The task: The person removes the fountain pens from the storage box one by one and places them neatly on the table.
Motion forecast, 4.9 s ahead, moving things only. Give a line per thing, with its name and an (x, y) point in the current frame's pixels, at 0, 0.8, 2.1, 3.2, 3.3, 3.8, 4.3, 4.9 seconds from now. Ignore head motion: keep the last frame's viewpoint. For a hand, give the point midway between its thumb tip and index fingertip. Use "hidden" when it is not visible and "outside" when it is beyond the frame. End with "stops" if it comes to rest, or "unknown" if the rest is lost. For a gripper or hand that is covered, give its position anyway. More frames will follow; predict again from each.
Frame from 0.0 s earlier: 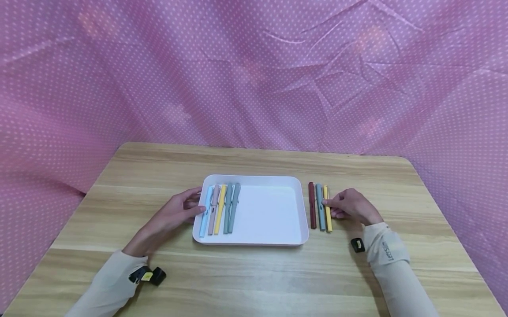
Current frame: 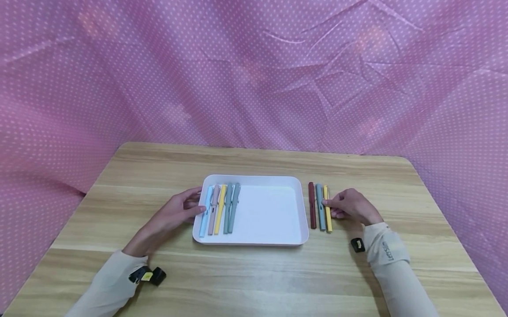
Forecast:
right hand: (322, 207) (323, 209) (325, 201) (300, 180) (296, 179) (274, 181) (256, 188) (244, 197)

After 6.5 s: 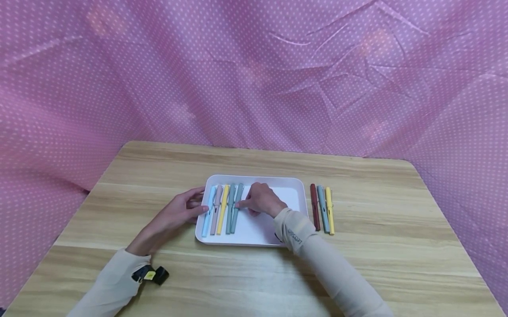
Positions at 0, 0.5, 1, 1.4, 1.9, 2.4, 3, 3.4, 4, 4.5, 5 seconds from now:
gray-green fountain pen: (237, 209) (243, 208) (245, 208) (247, 207) (246, 207) (247, 206) (251, 192) (270, 182) (303, 178) (325, 186) (335, 196)
right hand: (238, 208) (241, 207) (244, 206) (244, 206) (242, 207) (243, 206) (247, 193) (265, 182) (298, 177) (319, 185) (330, 197)

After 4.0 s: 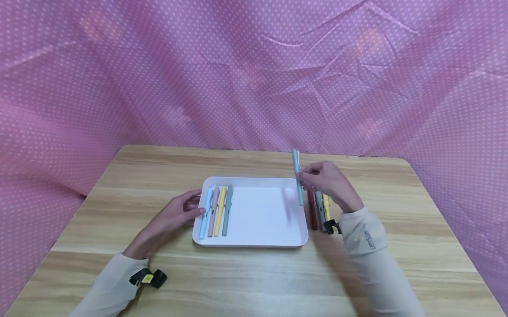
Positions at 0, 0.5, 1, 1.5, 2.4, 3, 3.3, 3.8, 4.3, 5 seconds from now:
gray-green fountain pen: (298, 178) (320, 185) (331, 195) (334, 207) (331, 211) stops
right hand: (294, 177) (315, 184) (326, 196) (331, 208) (328, 213) (331, 211) (332, 199) (311, 173) (269, 176) (234, 194)

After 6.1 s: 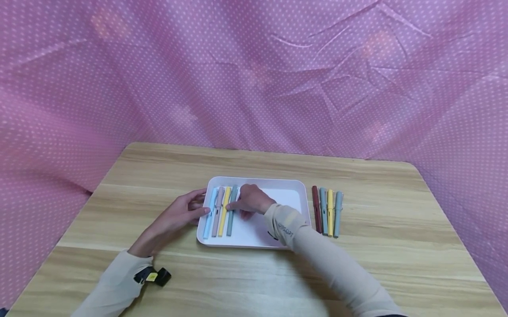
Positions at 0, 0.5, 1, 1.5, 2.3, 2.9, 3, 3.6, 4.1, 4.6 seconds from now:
gray-green fountain pen: (232, 210) (240, 212) (240, 212) (243, 207) (289, 179) (339, 186) (344, 191) (351, 209) (348, 216) (345, 216)
right hand: (228, 208) (234, 209) (234, 210) (239, 207) (282, 178) (331, 185) (335, 189) (342, 209) (341, 215) (340, 216)

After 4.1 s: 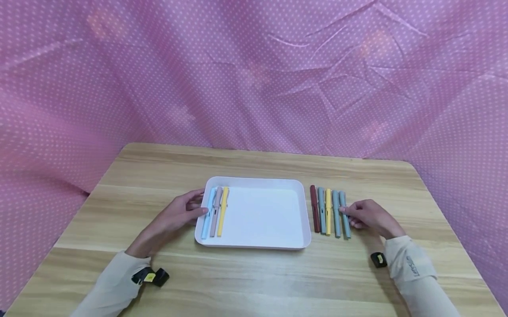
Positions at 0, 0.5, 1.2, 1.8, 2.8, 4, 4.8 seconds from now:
right hand: (339, 214) (338, 216) (343, 213) (338, 183) (255, 185) (223, 207) (224, 212)

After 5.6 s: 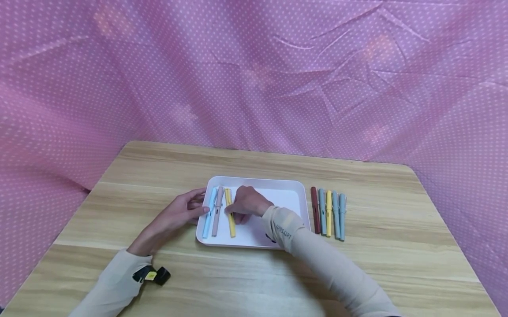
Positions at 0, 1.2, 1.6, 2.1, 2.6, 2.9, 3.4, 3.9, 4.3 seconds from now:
yellow fountain pen: (230, 212) (266, 187) (283, 190) (320, 194) (343, 203) (350, 211) (350, 217) stops
right hand: (226, 213) (262, 190) (279, 192) (314, 195) (337, 204) (344, 213) (345, 218) stops

